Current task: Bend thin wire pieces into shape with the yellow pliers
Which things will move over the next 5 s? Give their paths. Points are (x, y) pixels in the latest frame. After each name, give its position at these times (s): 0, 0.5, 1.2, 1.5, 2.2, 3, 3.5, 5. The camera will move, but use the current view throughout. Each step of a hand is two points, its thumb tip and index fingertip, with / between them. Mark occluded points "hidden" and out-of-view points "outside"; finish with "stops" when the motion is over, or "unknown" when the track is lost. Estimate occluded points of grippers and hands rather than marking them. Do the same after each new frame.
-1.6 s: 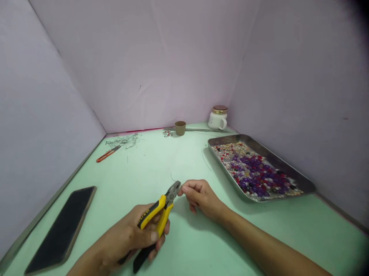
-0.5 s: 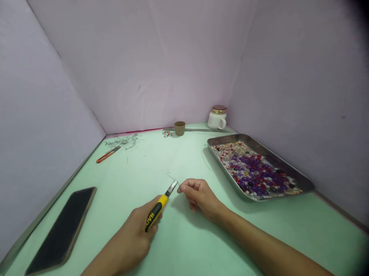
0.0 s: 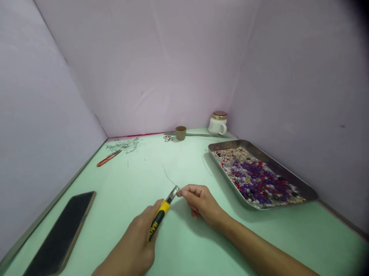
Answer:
left hand: (153, 236)/(168, 211) (168, 242)/(174, 228) (165, 240)/(170, 233) (161, 232)/(170, 213) (171, 250)/(173, 242) (165, 245)/(169, 238) (142, 234)/(160, 196) (162, 228)/(165, 220)
right hand: (181, 192)/(178, 198) (183, 191)/(179, 197) (182, 192)/(180, 199) (182, 192)/(180, 199) (186, 191)/(185, 203) stops

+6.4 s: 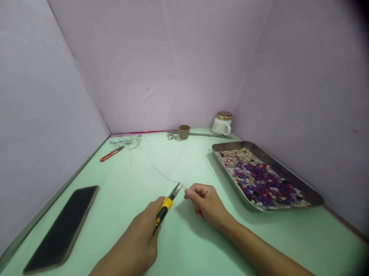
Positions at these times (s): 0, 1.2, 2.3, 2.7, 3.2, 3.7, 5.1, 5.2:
left hand: (162, 226)/(172, 208) (162, 231)/(171, 220) (153, 228)/(169, 202) (162, 231)/(172, 217) (159, 230)/(171, 212) (163, 235)/(170, 223) (162, 230)/(170, 223) (163, 234)/(169, 229)

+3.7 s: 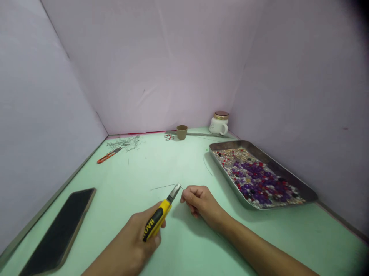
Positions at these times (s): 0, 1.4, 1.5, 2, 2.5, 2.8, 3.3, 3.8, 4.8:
left hand: (161, 236)/(168, 223) (160, 231)/(168, 224) (161, 235)/(166, 229) (165, 246)/(171, 233) (161, 248)/(171, 223) (159, 252)/(171, 233) (152, 237)/(165, 200) (160, 247)/(168, 238) (158, 254)/(169, 240)
right hand: (182, 190)/(182, 203) (181, 193)/(181, 196) (183, 193)/(182, 196) (192, 193)/(185, 193) (192, 193)/(184, 190) (192, 194)/(184, 191) (188, 195)/(183, 198) (185, 194)/(184, 198) (183, 194)/(185, 202)

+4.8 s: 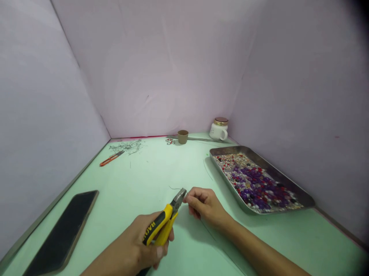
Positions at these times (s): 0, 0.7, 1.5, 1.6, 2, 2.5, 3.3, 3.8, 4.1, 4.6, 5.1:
yellow and black pliers: (165, 219) (162, 213) (161, 211) (162, 213) (162, 212) (161, 211) (159, 206) (161, 216) (157, 207) (158, 210) (156, 205)
thin wire piece: (183, 189) (179, 186) (177, 185) (178, 186) (179, 186) (177, 185) (174, 183) (180, 185) (173, 182) (175, 182) (171, 181)
left hand: (161, 254)/(172, 241) (158, 232)/(170, 214) (154, 230)/(166, 204) (162, 236)/(171, 223) (164, 236)/(170, 225) (159, 232)/(169, 214) (141, 228)/(158, 193) (164, 245)/(169, 233) (153, 226)/(164, 207) (162, 239)/(167, 230) (152, 224)/(163, 202)
right hand: (185, 197)/(186, 205) (185, 195)/(186, 209) (184, 193)/(187, 208) (184, 193)/(187, 209) (184, 194)/(187, 209) (183, 195)/(187, 210) (184, 193)/(192, 212) (186, 193)/(193, 214) (184, 193)/(195, 212) stops

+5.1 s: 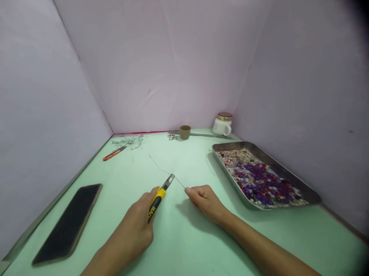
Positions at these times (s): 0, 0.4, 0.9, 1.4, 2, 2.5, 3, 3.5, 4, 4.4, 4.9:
yellow and black pliers: (158, 199) (158, 201) (157, 198) (158, 201) (156, 198) (154, 209) (156, 198) (156, 205) (163, 207) stops
thin wire piece: (173, 176) (174, 175) (173, 173) (174, 174) (171, 174) (178, 175) (172, 172) (176, 175) (180, 182) stops
left hand: (153, 216)/(165, 196) (162, 222)/(168, 213) (158, 215)/(166, 202) (161, 221)/(167, 212) (147, 215)/(160, 187) (152, 236)/(167, 215) (151, 214)/(162, 192) (158, 230)/(165, 221) (158, 228)/(171, 214) (155, 229)/(169, 202) (162, 235)/(172, 224)
right hand: (185, 188)/(197, 205) (186, 189)/(196, 207) (186, 189)/(198, 206) (186, 189)/(199, 206) (185, 190)/(199, 204) (189, 188)/(203, 204) (189, 187)/(205, 199) (192, 188)/(205, 199) (189, 190)/(191, 196) stops

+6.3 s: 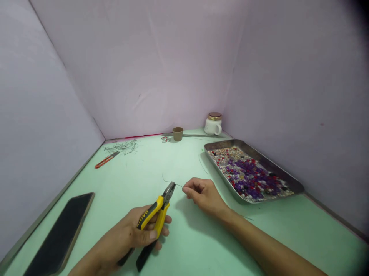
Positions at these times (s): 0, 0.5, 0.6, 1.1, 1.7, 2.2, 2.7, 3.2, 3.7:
left hand: (160, 233)/(168, 214) (161, 237)/(169, 217) (161, 239)/(170, 221) (157, 239)/(170, 221) (158, 239)/(170, 222) (158, 239)/(169, 220) (159, 236)/(166, 226) (151, 230)/(161, 199) (155, 228)/(165, 209)

